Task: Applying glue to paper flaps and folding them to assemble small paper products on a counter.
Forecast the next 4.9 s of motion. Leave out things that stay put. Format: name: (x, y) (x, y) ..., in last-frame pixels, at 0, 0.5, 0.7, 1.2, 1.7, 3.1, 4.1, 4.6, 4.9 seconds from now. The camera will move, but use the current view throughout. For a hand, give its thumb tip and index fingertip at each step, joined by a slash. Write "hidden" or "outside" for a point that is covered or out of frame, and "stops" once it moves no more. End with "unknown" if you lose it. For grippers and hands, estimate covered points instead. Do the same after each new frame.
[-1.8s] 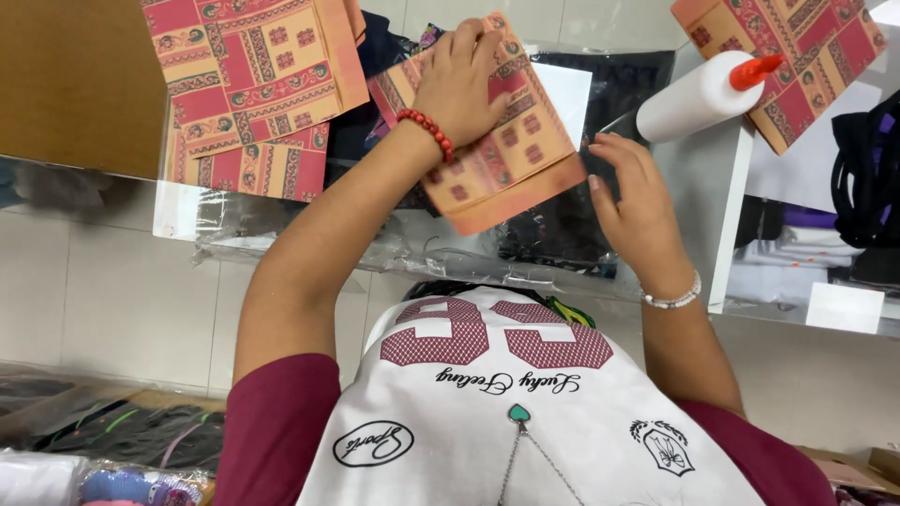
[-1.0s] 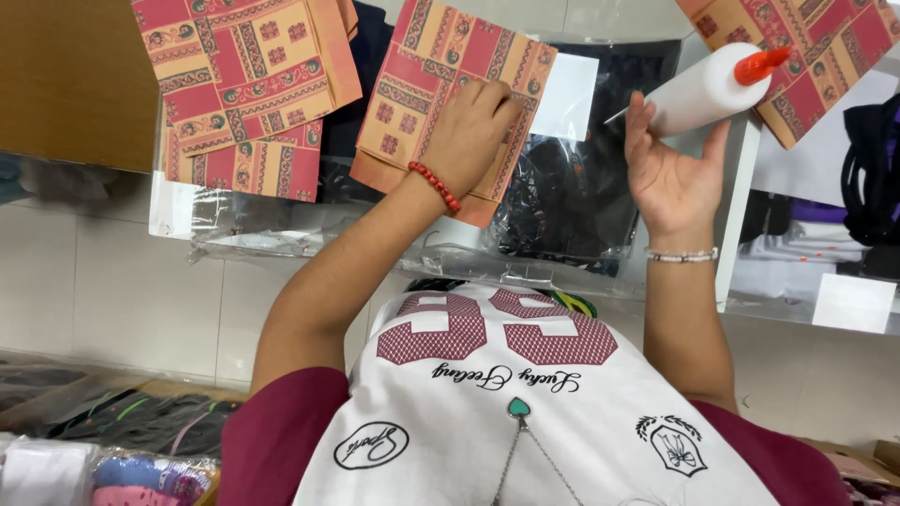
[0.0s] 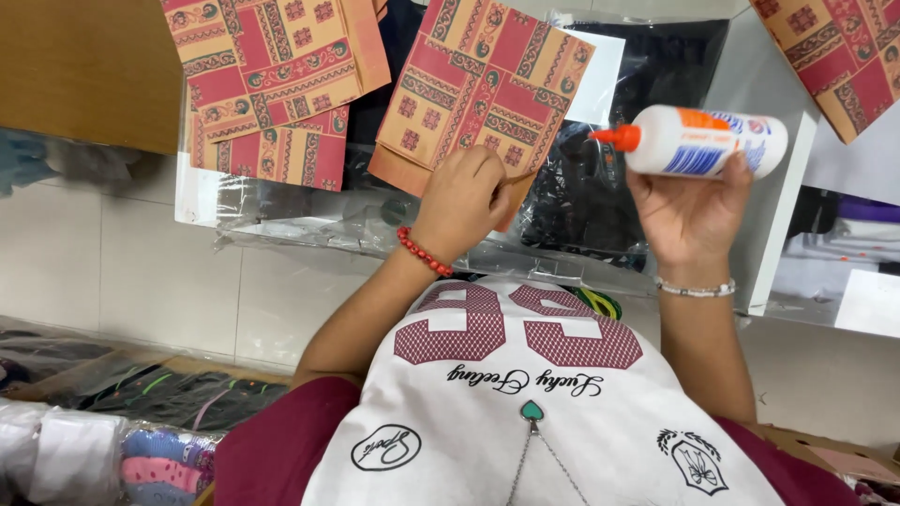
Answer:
white glue bottle with orange nozzle: (700, 143) (615, 196) (606, 202) (615, 199) (616, 200) (635, 166) (651, 141) (660, 136) (659, 138)
left hand: (499, 183)/(493, 189) (500, 188)/(496, 187) (499, 191)/(497, 186) (496, 190)/(494, 185) (496, 188)/(493, 186) (494, 186)/(492, 186) (494, 180)/(497, 167) stops
right hand: (733, 161)/(702, 117) (599, 222)/(636, 170) (585, 228)/(617, 176) (590, 221)/(627, 175) (592, 222)/(633, 180) (617, 183)/(654, 143) (633, 156)/(671, 124) (640, 151)/(682, 117) (638, 152)/(679, 119)

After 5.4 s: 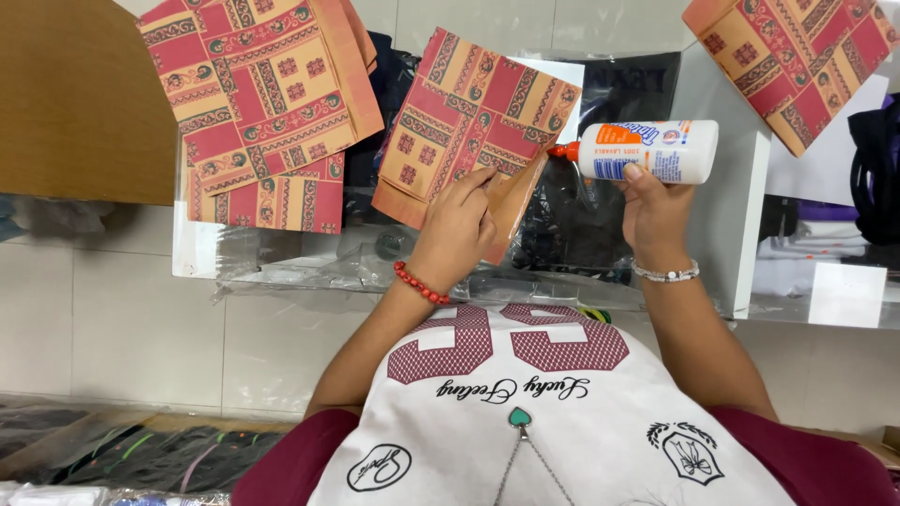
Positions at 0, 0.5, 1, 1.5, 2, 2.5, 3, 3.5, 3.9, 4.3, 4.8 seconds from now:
white glue bottle with orange nozzle: (643, 152) (646, 145) (644, 140) (651, 135) (659, 128) (668, 119) (676, 118) (712, 114) (754, 90) (767, 88) (756, 99)
left hand: (486, 211)/(490, 198) (485, 210)/(488, 197) (485, 212)/(488, 199) (484, 208)/(488, 196) (484, 209)/(489, 195) (485, 209)/(490, 192) (487, 213)/(490, 199) (487, 210)/(490, 197) (497, 220)/(483, 228) (487, 222)/(508, 224) (500, 237)/(511, 222)
right hand: (625, 164)/(659, 137) (630, 155)/(661, 131) (625, 149)/(661, 120) (631, 145)/(668, 118) (633, 133)/(670, 110) (639, 118)/(673, 101) (646, 117)/(681, 103) (702, 109)/(715, 103) (768, 103)/(718, 65) (756, 119)/(712, 92) (579, 199)/(580, 197)

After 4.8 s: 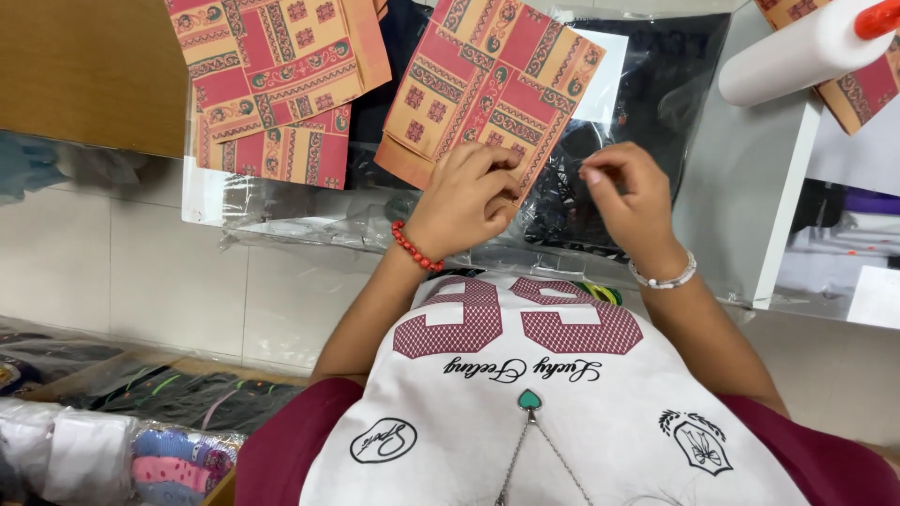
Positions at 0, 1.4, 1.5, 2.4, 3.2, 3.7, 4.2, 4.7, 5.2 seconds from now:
red and orange patterned paper envelope: (489, 100) (485, 105) (486, 104) (493, 108) (484, 107) (486, 108) (478, 105) (486, 117) (475, 146)
left hand: (504, 205)/(516, 189) (516, 203)/(513, 186) (517, 204)/(523, 181) (516, 201)/(526, 188) (516, 203)/(523, 184) (516, 203)/(523, 189) (522, 212)/(522, 191) (498, 234)/(519, 212) (465, 204)/(456, 216)
right hand: (590, 169)/(591, 166) (553, 181)/(540, 168) (558, 168)/(548, 155) (591, 97)/(586, 76) (547, 175)/(539, 144) (585, 117)/(574, 89) (612, 75)/(613, 33) (620, 95)/(615, 55) (598, 153)/(587, 102)

